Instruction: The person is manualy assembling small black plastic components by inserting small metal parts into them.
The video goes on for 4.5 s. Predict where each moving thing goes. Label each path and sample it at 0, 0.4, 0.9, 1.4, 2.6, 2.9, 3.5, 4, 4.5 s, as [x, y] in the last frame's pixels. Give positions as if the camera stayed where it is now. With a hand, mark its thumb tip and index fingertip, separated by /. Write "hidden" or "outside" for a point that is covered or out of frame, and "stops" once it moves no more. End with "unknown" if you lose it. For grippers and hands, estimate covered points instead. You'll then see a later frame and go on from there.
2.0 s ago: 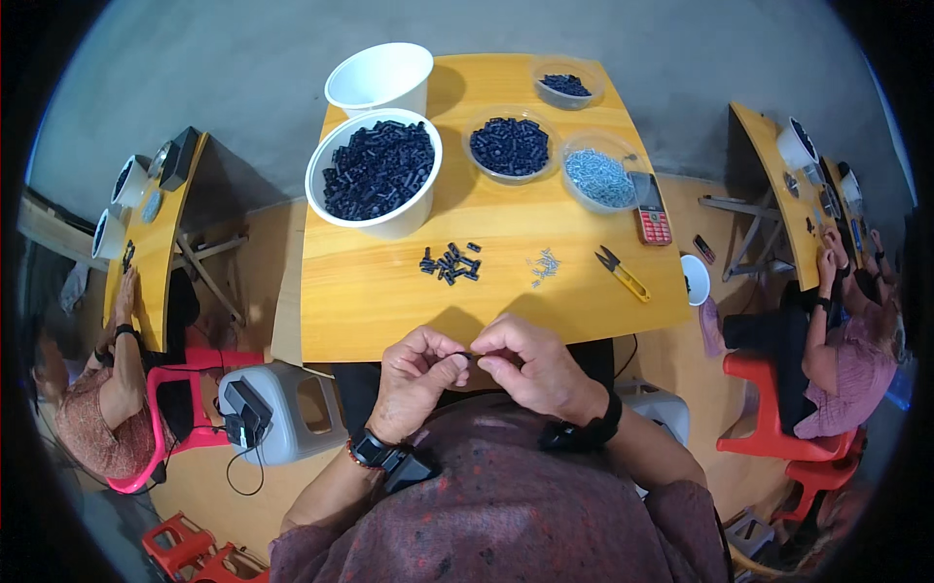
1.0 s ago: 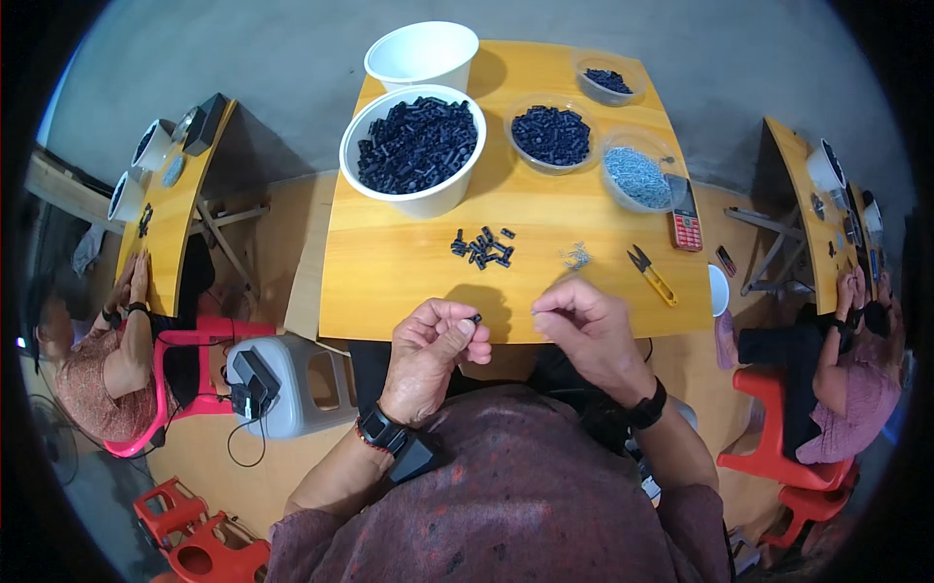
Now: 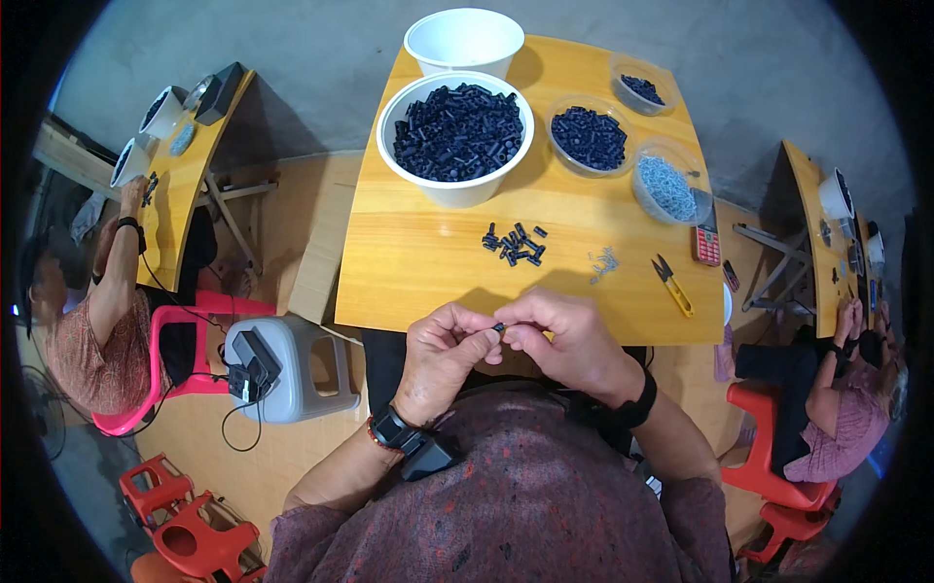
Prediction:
black plastic sleeve: [499, 328] [495, 323] [432, 291] [428, 288] [473, 312] [482, 315] [482, 323] [474, 319] hidden
left hand: [491, 334]/[491, 325] [486, 330]/[485, 321] [434, 298]/[428, 295] [427, 293]/[422, 291] [467, 320]/[468, 306] [473, 319]/[477, 309] [479, 326]/[481, 322] [463, 323]/[472, 320] [458, 333]/[470, 339]
right hand: [513, 329]/[506, 319] [512, 330]/[508, 322] [504, 282]/[500, 265] [501, 284]/[498, 279] [501, 307]/[494, 299] [505, 307]/[495, 299] [496, 315]/[487, 310] [492, 334]/[483, 302] [476, 353]/[487, 340]

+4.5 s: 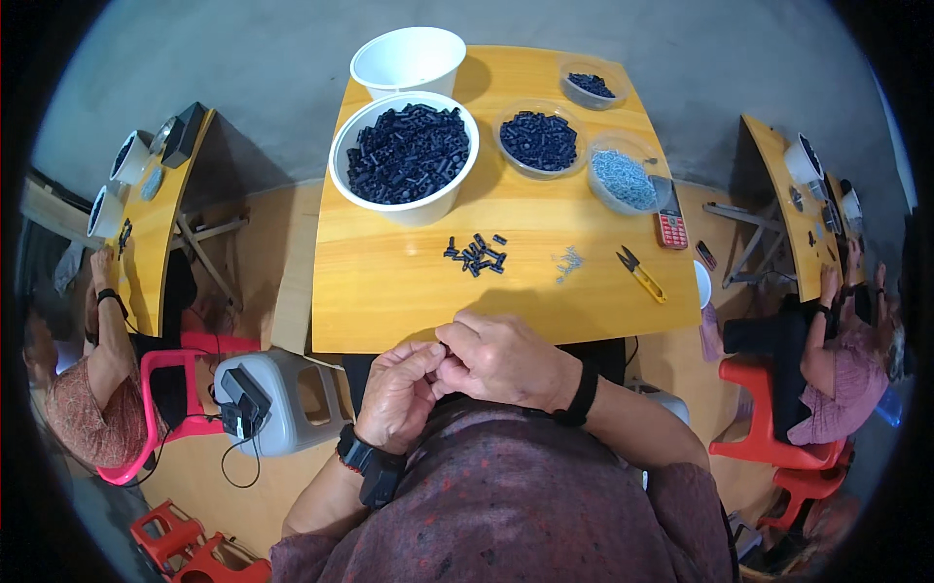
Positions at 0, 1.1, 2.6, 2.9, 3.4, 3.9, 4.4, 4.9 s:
black plastic sleeve: hidden hidden hidden [477, 290] [472, 317] [477, 332] [467, 334] [400, 306]
left hand: [431, 348]/[443, 351] [294, 338]/[294, 341] [485, 280]/[494, 272] [478, 294]/[475, 284] [453, 316]/[458, 312] [469, 338]/[463, 330] [459, 339]/[452, 334] [399, 311]/[391, 310]
right hand: [450, 365]/[459, 351] [596, 274]/[596, 267] [597, 302]/[597, 292] [560, 302]/[554, 296] [486, 317]/[480, 310] [489, 330]/[480, 322] [482, 336]/[478, 333] [484, 285]/[473, 270]

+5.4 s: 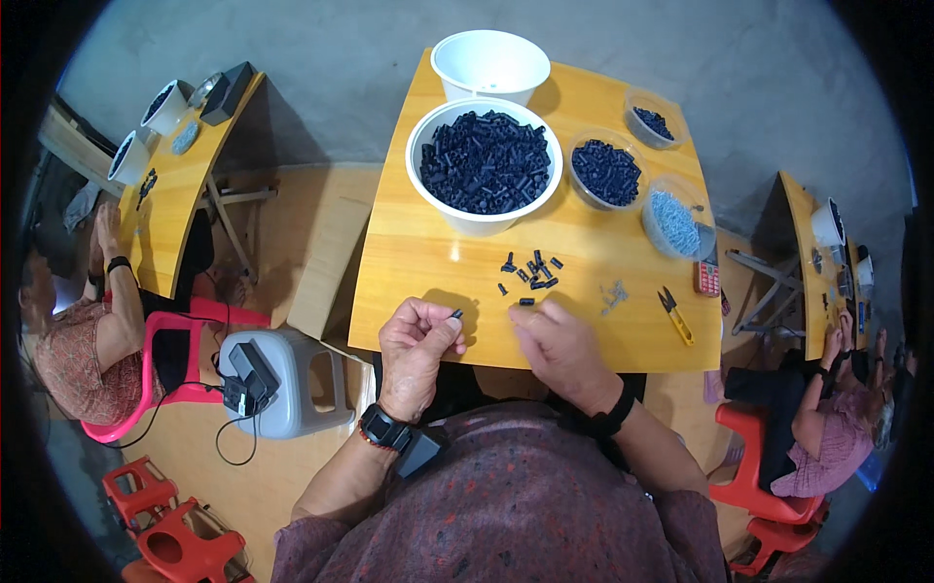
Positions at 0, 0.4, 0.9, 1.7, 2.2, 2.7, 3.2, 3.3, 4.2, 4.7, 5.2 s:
black plastic sleeve: [455, 315] [459, 309] [486, 292] [471, 313] [497, 336] [499, 341] [494, 336] [494, 334] [505, 347] [498, 361] [396, 330]
left hand: [454, 319]/[447, 317] [458, 314]/[452, 312] [479, 295]/[477, 290] [460, 312]/[460, 304] [485, 338]/[491, 331] [494, 345]/[489, 340] [487, 341]/[483, 338] [485, 339]/[481, 335] [496, 358]/[497, 354] [491, 365]/[494, 361] [398, 342]/[395, 345]
right hand: [530, 331]/[521, 315] [530, 325]/[520, 315] [527, 334]/[526, 327] [524, 317]/[523, 309] [520, 331]/[517, 325] [517, 336]/[515, 335] [511, 348]/[502, 321] [504, 357]/[500, 321] [508, 370]/[504, 332] [494, 381]/[498, 351] [510, 352]/[507, 331]

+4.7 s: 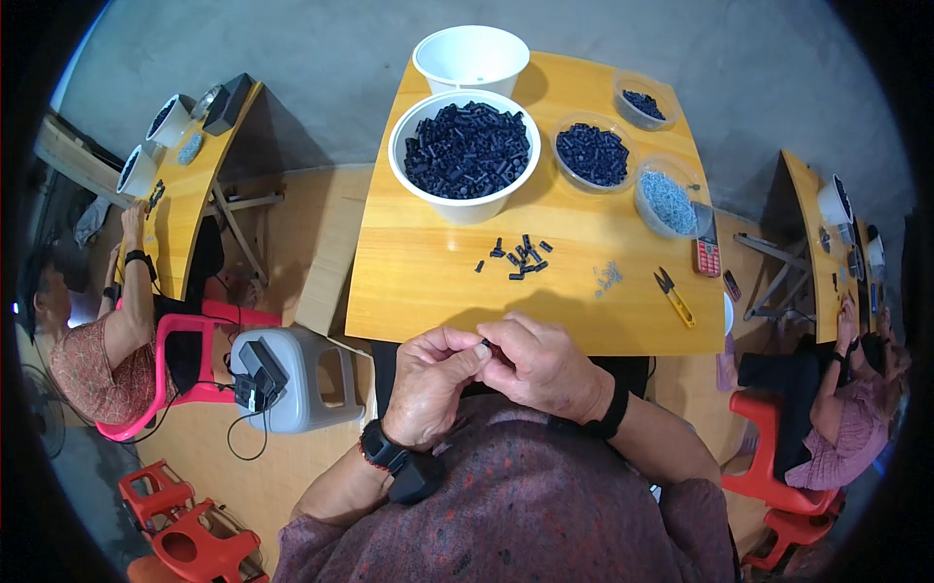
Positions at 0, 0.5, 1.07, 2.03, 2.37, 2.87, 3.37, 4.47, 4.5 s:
black plastic sleeve: [486, 344] [388, 317] hidden hidden hidden hidden hidden hidden hidden
black plastic sleeve: [517, 277] [517, 277] [507, 303] [492, 317] [488, 314] [487, 314] [491, 314] [498, 325] [498, 326]
left hand: [480, 347]/[482, 343] [390, 328]/[388, 331] [321, 326]/[305, 321] [495, 323]/[491, 319] [493, 320]/[489, 315] [493, 319]/[487, 309] [497, 319]/[487, 309] [497, 331]/[492, 324] [497, 332]/[493, 324]
right hand: [484, 364]/[485, 334] [499, 335]/[495, 314] [523, 304]/[519, 299] [628, 297]/[626, 287] [615, 297]/[614, 290] [613, 302]/[615, 295] [623, 305]/[624, 301] [524, 315]/[517, 313] [521, 314]/[514, 313]

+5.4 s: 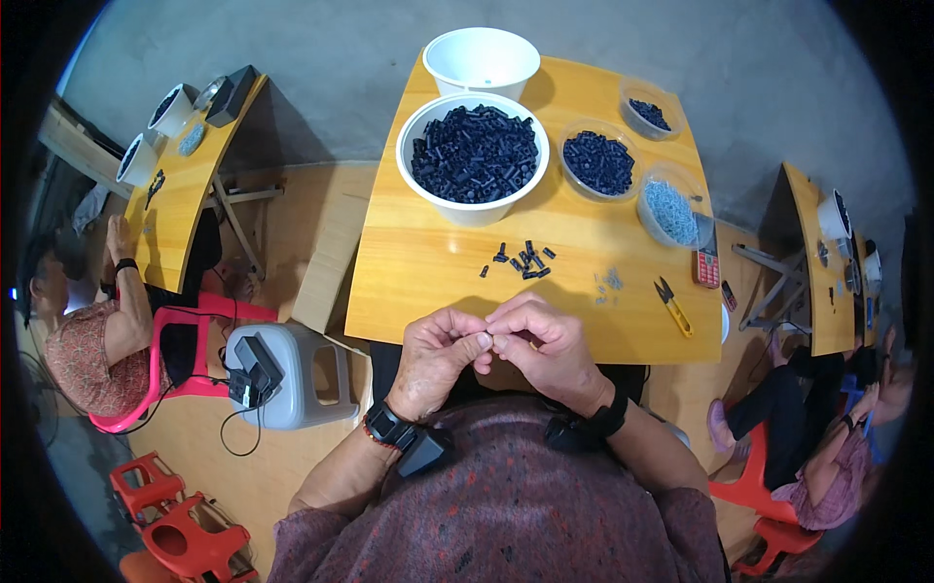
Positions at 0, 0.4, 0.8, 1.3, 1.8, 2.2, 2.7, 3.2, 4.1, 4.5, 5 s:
small black plastic pin: [485, 271] [484, 283] [484, 296] [495, 331] [505, 329] [500, 333] [499, 336] hidden hidden hidden hidden
black plastic sleeve: [489, 335] [445, 312] [448, 316] [491, 333] [493, 331] [491, 335] [492, 337] hidden hidden [431, 332] hidden
left hand: [485, 335]/[487, 331] [446, 315]/[444, 311] [445, 322]/[444, 314] [489, 335]/[489, 327] [488, 336]/[488, 330] [489, 341]/[487, 335] [490, 345]/[488, 337] [494, 349]/[491, 343] [478, 346]/[484, 350] [422, 339]/[425, 342] [339, 327]/[331, 323]
right hand: [499, 336]/[495, 330] [502, 289]/[489, 273] [501, 297]/[499, 295] [510, 329]/[502, 323] [519, 329]/[513, 322] [511, 332]/[505, 328] [511, 332]/[507, 327] [505, 344]/[496, 338] [491, 361]/[496, 349] [482, 355]/[481, 325] [533, 281]/[531, 268]

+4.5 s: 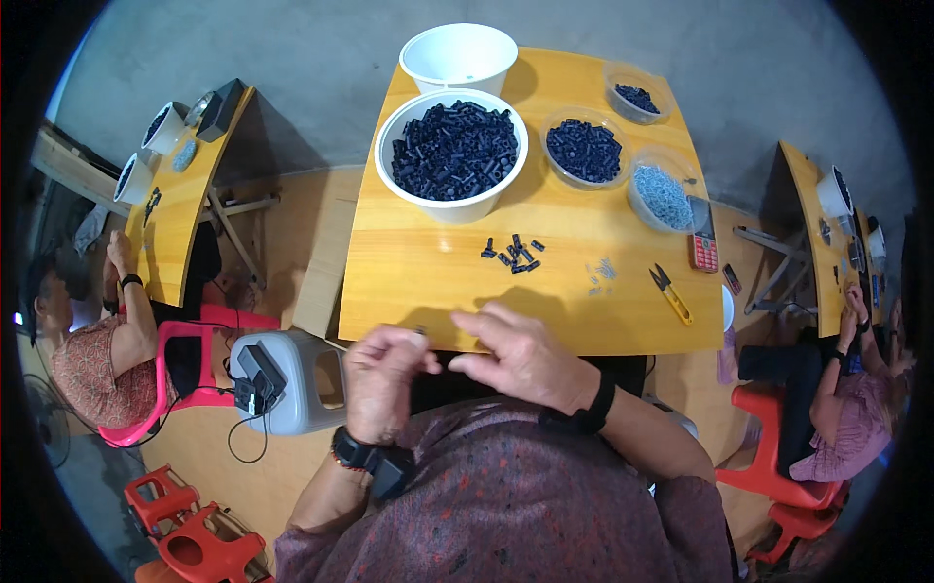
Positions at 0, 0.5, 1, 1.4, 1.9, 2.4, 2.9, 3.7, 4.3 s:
black plastic sleeve: hidden hidden hidden hidden [488, 347] [493, 328] [491, 323] [496, 326] [499, 327]
tiny metal spring: hidden hidden hidden hidden hidden hidden [581, 302] [501, 323] [504, 324]
left hand: [412, 338]/[415, 341] [336, 330]/[329, 326] [338, 317]/[323, 309] [382, 317]/[369, 304] [475, 343]/[476, 337] [493, 337]/[494, 324] [492, 331]/[487, 320] [500, 335]/[489, 323] [507, 338]/[492, 326]
right hand: [472, 352]/[469, 322] [522, 274]/[520, 261] [529, 277]/[524, 267] [521, 285]/[512, 280] [500, 352]/[496, 342] [616, 291]/[622, 290] [584, 311]/[584, 308] [507, 318]/[507, 317] [512, 321]/[513, 321]

